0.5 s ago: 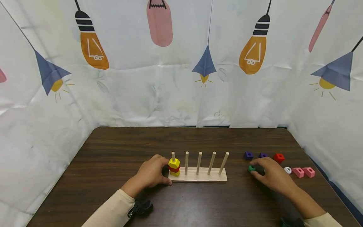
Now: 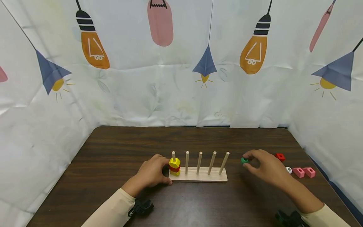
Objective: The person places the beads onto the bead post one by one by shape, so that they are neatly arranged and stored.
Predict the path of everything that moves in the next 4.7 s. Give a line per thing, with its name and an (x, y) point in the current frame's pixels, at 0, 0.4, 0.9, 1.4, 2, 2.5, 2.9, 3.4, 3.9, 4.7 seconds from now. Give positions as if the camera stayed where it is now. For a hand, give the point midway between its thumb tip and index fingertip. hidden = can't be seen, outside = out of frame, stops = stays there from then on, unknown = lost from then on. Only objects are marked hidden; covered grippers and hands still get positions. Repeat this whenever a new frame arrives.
green round bead: (244, 161) (239, 153) (234, 146) (224, 146) (211, 148) (201, 149) (194, 149) (189, 149) (187, 151) (188, 161)
right hand: (241, 164) (236, 157) (231, 150) (220, 149) (206, 152) (196, 152) (188, 152) (182, 153) (180, 153) (186, 154)

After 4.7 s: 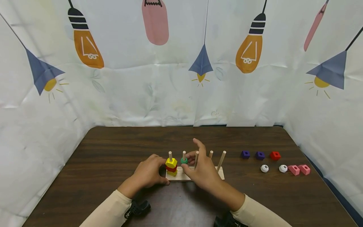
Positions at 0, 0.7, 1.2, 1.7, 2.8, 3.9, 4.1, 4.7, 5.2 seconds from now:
green round bead: (184, 161) (184, 168) (184, 171) stops
white round bead: (264, 168) (264, 168) (264, 168) (264, 168) (264, 168) (251, 167) (245, 164) (239, 157) (236, 151)
right hand: (182, 154) (182, 161) (181, 164) (185, 173) (248, 170) (247, 169) (241, 166) (235, 159) (231, 153)

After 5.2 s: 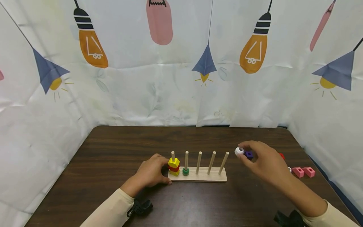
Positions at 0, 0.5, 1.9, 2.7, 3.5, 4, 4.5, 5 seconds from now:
white round bead: (239, 151) (231, 148) (204, 147) (191, 148) (186, 153) (186, 158) (186, 166) (186, 167)
right hand: (234, 154) (226, 151) (198, 150) (185, 152) (181, 153) (184, 153) (185, 159) (184, 161)

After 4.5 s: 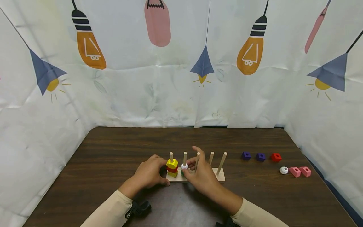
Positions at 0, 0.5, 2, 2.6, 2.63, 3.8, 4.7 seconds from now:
white round bead: (284, 170) (284, 170) (284, 170) (284, 170) (284, 170) (278, 171) (249, 169)
right hand: (183, 159) (182, 162) (235, 178) (271, 171) (271, 171) (275, 172) (244, 171)

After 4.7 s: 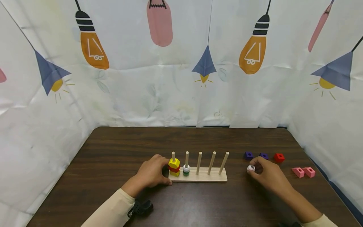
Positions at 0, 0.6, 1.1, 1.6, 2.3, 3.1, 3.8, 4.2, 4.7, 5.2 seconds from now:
white round bead: (251, 168) (241, 157) (237, 148) (228, 146) (213, 148) (201, 150) (190, 150) (187, 152) (187, 156) (186, 163)
right hand: (246, 171) (236, 160) (232, 150) (223, 148) (206, 152) (193, 153) (182, 153) (179, 153) (180, 152) (185, 153)

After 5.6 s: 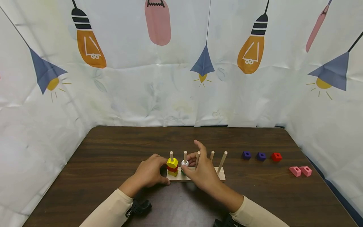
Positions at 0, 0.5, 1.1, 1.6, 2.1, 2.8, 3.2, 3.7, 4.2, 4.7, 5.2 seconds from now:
purple cube bead: (246, 154) (246, 154) (246, 154) (246, 154) (246, 155) (246, 155) (243, 155) (238, 152) (235, 146) (230, 142) (221, 143)
right hand: (183, 155) (186, 166) (201, 186) (219, 184) (234, 165) (243, 158) (240, 158) (235, 155) (233, 148) (228, 144) (218, 146)

